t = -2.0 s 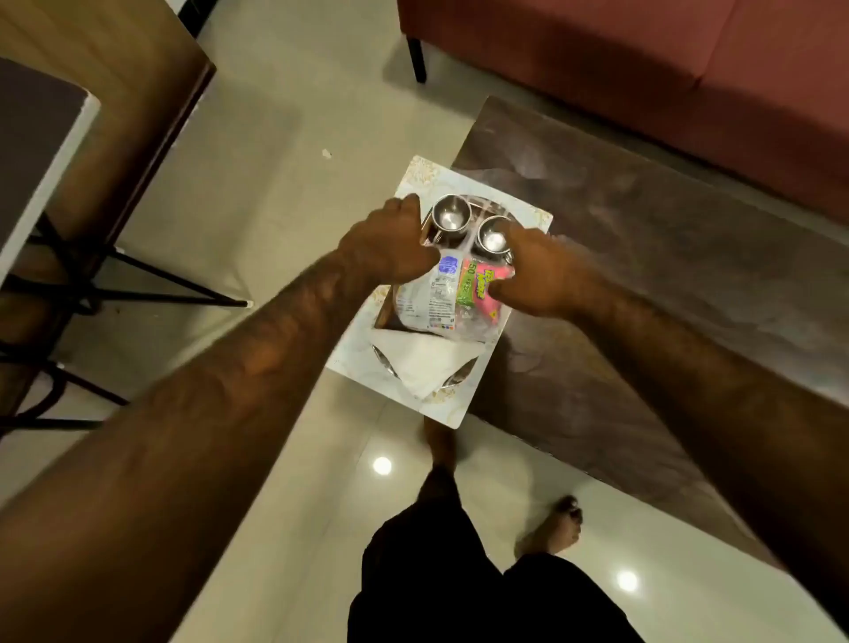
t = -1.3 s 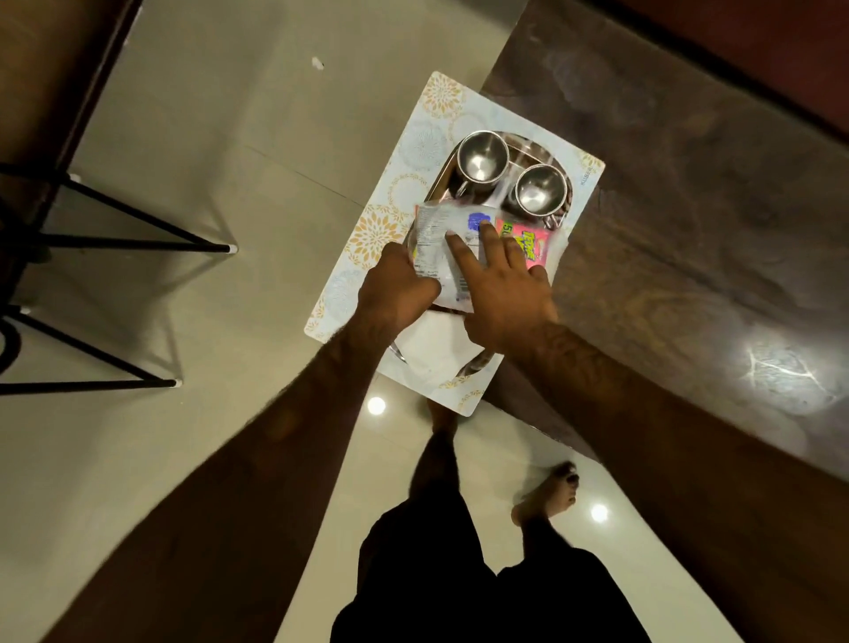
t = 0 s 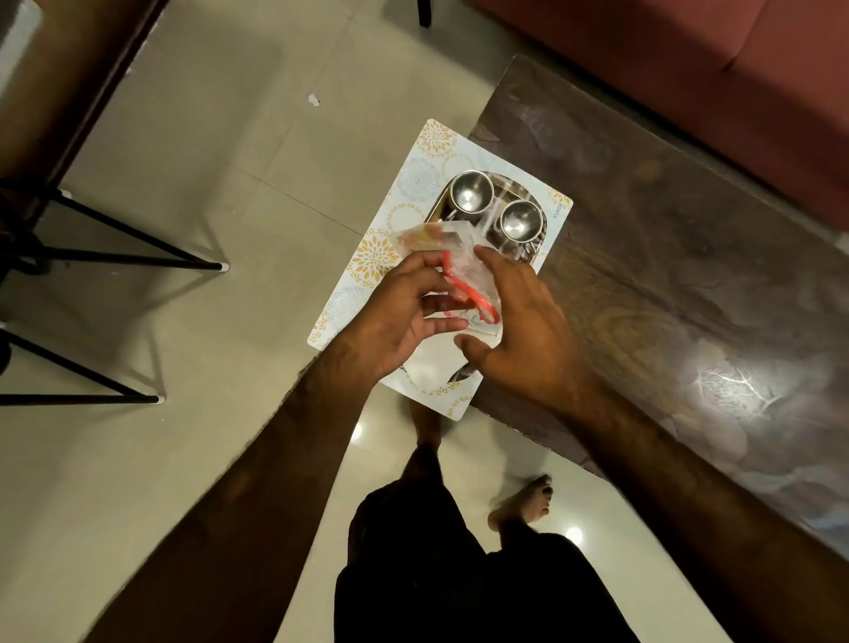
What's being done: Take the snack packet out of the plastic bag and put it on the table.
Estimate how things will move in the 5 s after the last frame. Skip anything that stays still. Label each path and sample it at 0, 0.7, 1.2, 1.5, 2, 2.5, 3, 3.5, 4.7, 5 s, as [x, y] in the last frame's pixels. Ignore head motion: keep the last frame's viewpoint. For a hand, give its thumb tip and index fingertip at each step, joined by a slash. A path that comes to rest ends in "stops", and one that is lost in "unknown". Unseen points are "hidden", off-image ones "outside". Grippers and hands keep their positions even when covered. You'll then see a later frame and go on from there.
clear plastic bag with red rim: [451, 272] [476, 284] [492, 252] [506, 256] [518, 256] [473, 250] [473, 257] [481, 263] [488, 265] [465, 269]
orange Kurkure snack packet: hidden [471, 268] [466, 228] [473, 248] [459, 244] [449, 261] [646, 229] [615, 316] [549, 298] [549, 298]
pink Tedhe Medhe snack packet: hidden [469, 294] [459, 282] [471, 296] [468, 298] [453, 297] [482, 295] [496, 298] stops
left hand: [455, 280]/[461, 263] [396, 267]/[415, 249] [444, 299]/[433, 187] [475, 298]/[452, 182] [452, 305]/[451, 199] [431, 303]/[424, 188] [422, 291]/[418, 186] [406, 295]/[408, 184] [417, 298]/[417, 190] [419, 304]/[422, 197]
right hand: [461, 338]/[477, 257] [568, 281]/[527, 260] [531, 301]/[552, 202] [554, 267]/[533, 211] [450, 261]/[482, 237] [467, 255]/[468, 254] [688, 200]/[672, 191] [632, 276]/[619, 283] [656, 261]/[652, 244] [490, 256]/[464, 247]

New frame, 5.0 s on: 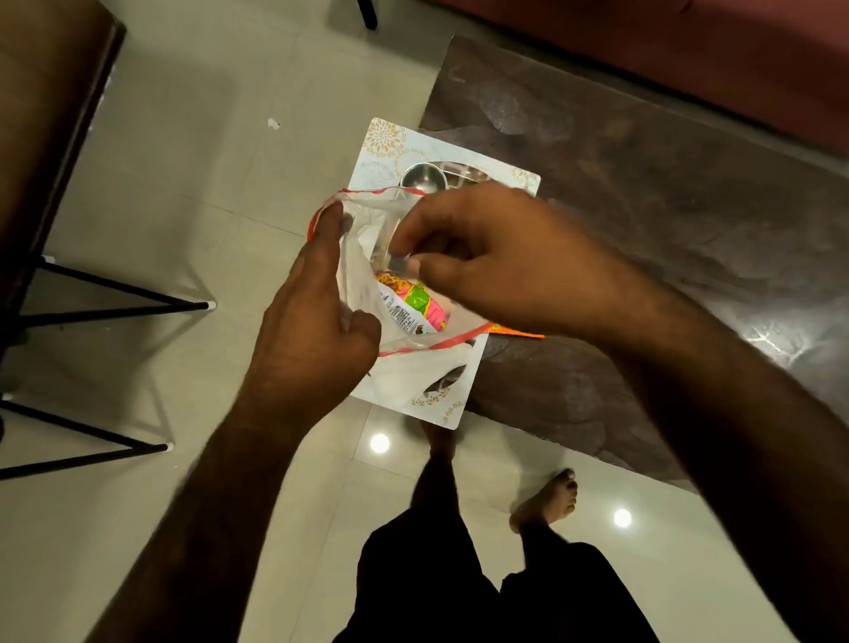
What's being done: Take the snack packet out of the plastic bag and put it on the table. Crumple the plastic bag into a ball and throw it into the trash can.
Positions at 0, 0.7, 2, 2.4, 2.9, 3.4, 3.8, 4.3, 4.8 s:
clear plastic bag with red rim: [395, 272] [414, 270] [410, 267] [449, 266] [431, 274] [443, 267] [462, 242] [539, 280] [615, 328]
pink Tedhe Medhe snack packet: [410, 304] [392, 273] [529, 297] [604, 348] [523, 366] [518, 374] stops
left hand: [359, 318]/[335, 199] [359, 334]/[344, 217] [379, 306]/[371, 202] [400, 300]/[372, 194] [380, 299]/[355, 197] [382, 308]/[364, 194] [330, 262]/[346, 199] [533, 347]/[569, 310] [648, 347]/[671, 196]
right hand: [415, 253]/[387, 247] [387, 306]/[403, 268] [540, 309]/[516, 270] [598, 352]/[596, 333] [515, 369]/[526, 354] [553, 382]/[556, 356] [578, 292]/[543, 291] [529, 315]/[540, 279] [602, 323]/[587, 291]

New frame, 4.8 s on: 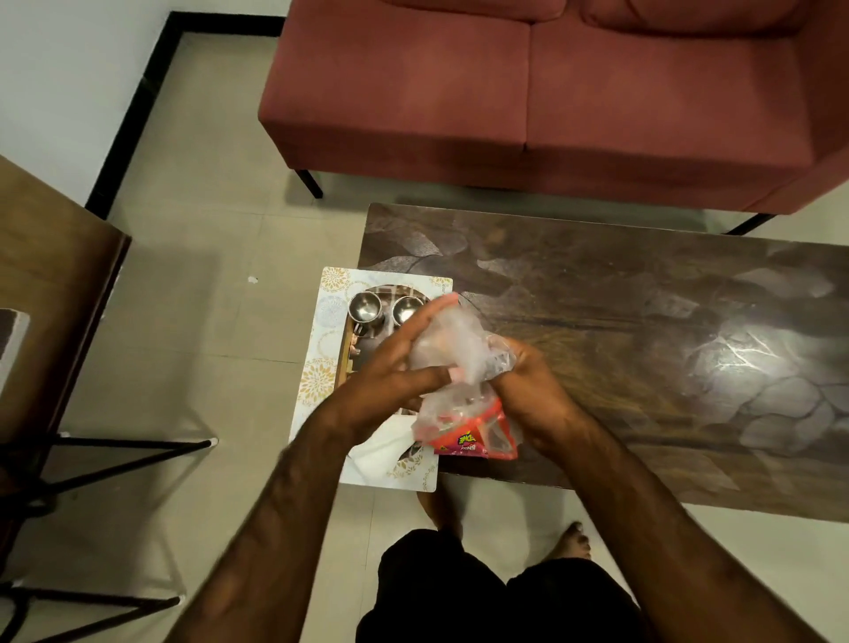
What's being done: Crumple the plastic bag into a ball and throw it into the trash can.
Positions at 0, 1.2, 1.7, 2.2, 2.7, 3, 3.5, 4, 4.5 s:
clear plastic bag with red rim: [460, 371] [584, 374] [772, 427] outside outside outside outside outside outside
left hand: [461, 376]/[455, 300] [585, 419]/[609, 325] [739, 428]/[803, 415] outside outside outside outside outside outside
right hand: [463, 370]/[451, 354] [570, 373]/[601, 379] [786, 458]/[794, 408] outside outside outside outside outside outside

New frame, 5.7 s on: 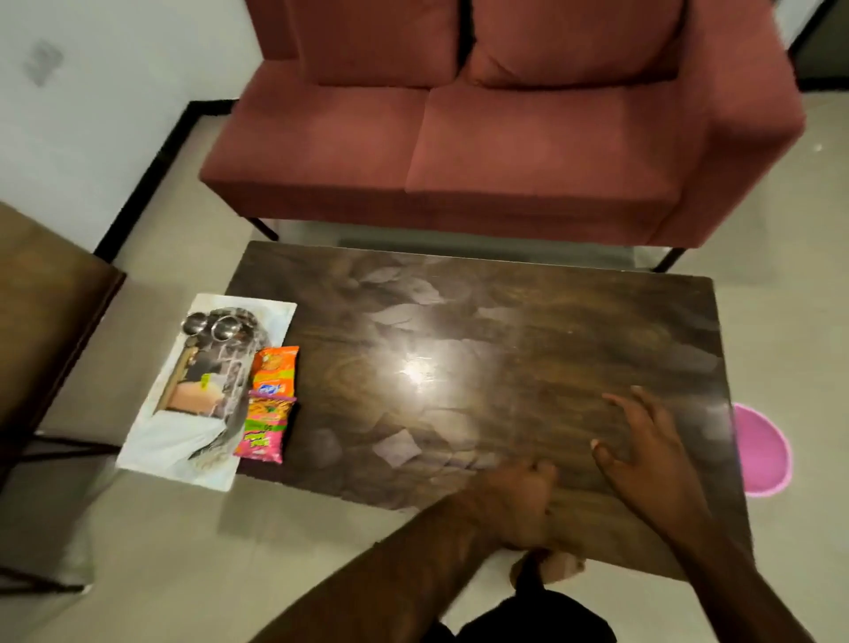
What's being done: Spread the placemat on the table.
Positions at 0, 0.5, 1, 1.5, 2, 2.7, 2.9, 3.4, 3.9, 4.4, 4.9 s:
orange Kurkure snack packet: [275, 373] [275, 373] [275, 373] [275, 373] [275, 373] [275, 373] [275, 373] [283, 378] [243, 382] [224, 377] [232, 379]
pink Tedhe Medhe snack packet: [265, 428] [265, 428] [265, 428] [265, 428] [268, 426] [239, 400] [218, 388] [199, 381] stops
left hand: [536, 515]/[531, 477] [297, 473]/[303, 435] [212, 453]/[219, 428] [183, 440]/[187, 424] [195, 425]/[204, 416] [206, 394]/[211, 384] [189, 383]/[185, 373] [176, 377]/[174, 370] stops
right hand: [585, 450]/[597, 401] [349, 462]/[352, 411] [276, 441]/[270, 403] [241, 441]/[243, 407] [251, 425]/[260, 412] [218, 402]/[238, 392] [212, 378]/[235, 376] [269, 385]/[301, 374] [240, 389]/[254, 378] [225, 376]/[251, 367] [221, 378]/[239, 376]

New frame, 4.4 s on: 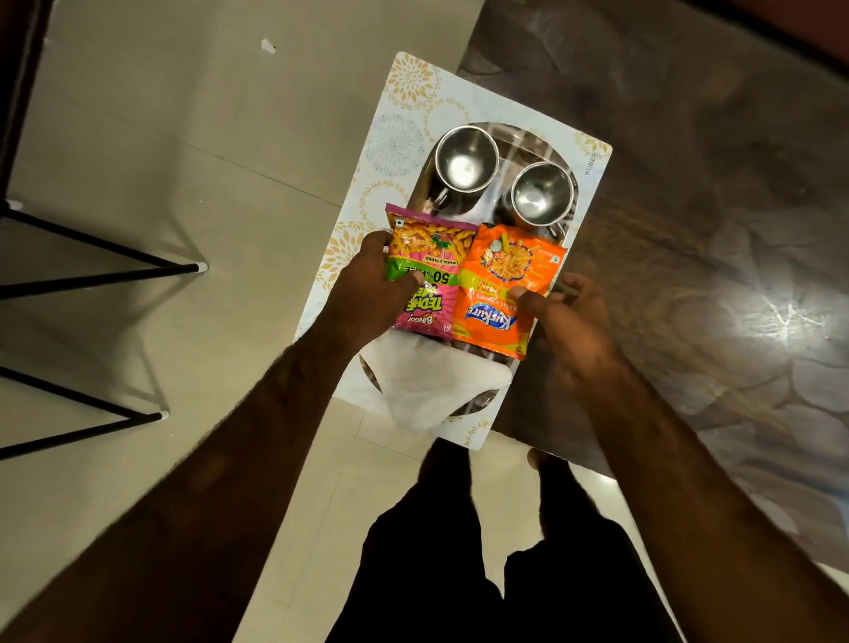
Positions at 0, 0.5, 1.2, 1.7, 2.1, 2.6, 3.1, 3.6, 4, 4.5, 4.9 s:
orange Kurkure snack packet: [508, 290] [514, 294] [516, 297] [544, 297] [542, 285] [527, 289] [534, 303] stops
pink Tedhe Medhe snack packet: [427, 272] [430, 275] [428, 273] [456, 271] [455, 256] [449, 257] [445, 268] stops
white floral placemat: [448, 249] [448, 249] [444, 251] [384, 242] [351, 216] [321, 173] [292, 135] [362, 68] [502, 193] [761, 227] outside
oval steel tray: [471, 269] [471, 269] [477, 272] [507, 276] [505, 264] [493, 268] stops
left hand: [419, 271]/[401, 243] [425, 275]/[401, 242] [352, 264]/[335, 241] [302, 244]/[306, 215] [235, 217]/[244, 159] [141, 160]/[136, 87] outside unknown
right hand: [509, 287]/[540, 272] [485, 282]/[492, 271] [496, 284]/[495, 274] [522, 285]/[520, 278] [519, 272]/[519, 267] [506, 276]/[508, 271] [578, 266]/[635, 235] outside outside outside outside

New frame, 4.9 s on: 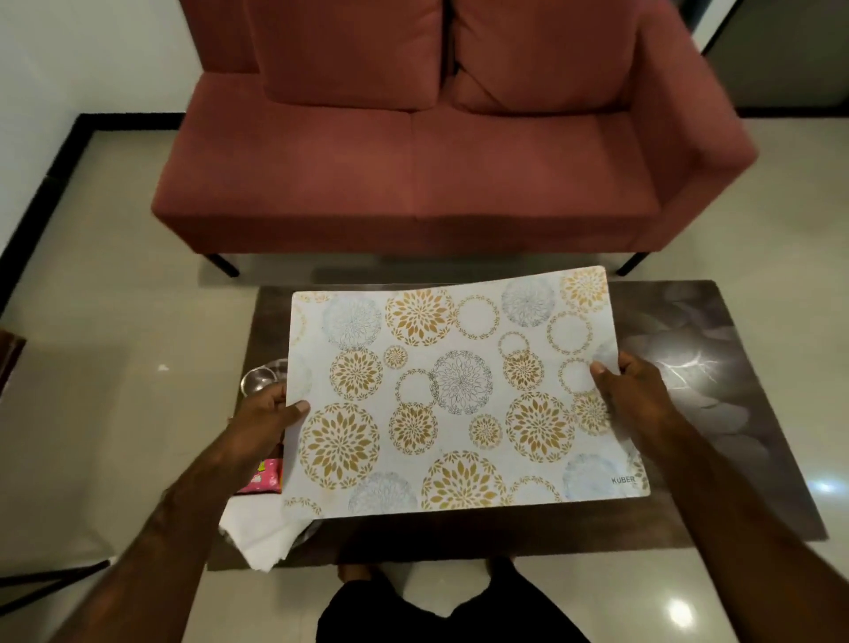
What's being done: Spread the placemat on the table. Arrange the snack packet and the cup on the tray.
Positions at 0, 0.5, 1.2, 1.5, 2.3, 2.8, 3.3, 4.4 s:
orange Kurkure snack packet: [318, 455] [318, 455] [318, 455] [318, 455] [318, 455] [318, 455] [318, 455] [385, 456]
pink Tedhe Medhe snack packet: [264, 475] [264, 475] [264, 475] [264, 475] [264, 475] [264, 475] [264, 475] [333, 460]
white floral placemat: [460, 383] [625, 360] [624, 331] [630, 325] [382, 379] stops
oval steel tray: [269, 457] [269, 457] [269, 457] [269, 457] [269, 457] [269, 457] [254, 424] [324, 433]
left hand: [305, 405]/[316, 393] [482, 378]/[481, 374] [516, 356]/[508, 356] [525, 354]/[504, 351] [503, 385]/[499, 362] [312, 410]/[314, 402] [201, 467]/[216, 457] [221, 483]/[217, 477]
right hand: [596, 361]/[588, 360] [686, 371]/[680, 373] [676, 339]/[674, 339] [675, 340]/[693, 333] [576, 363]/[586, 339] [389, 421]/[388, 399] [330, 454]/[323, 439] [401, 458]/[395, 447]

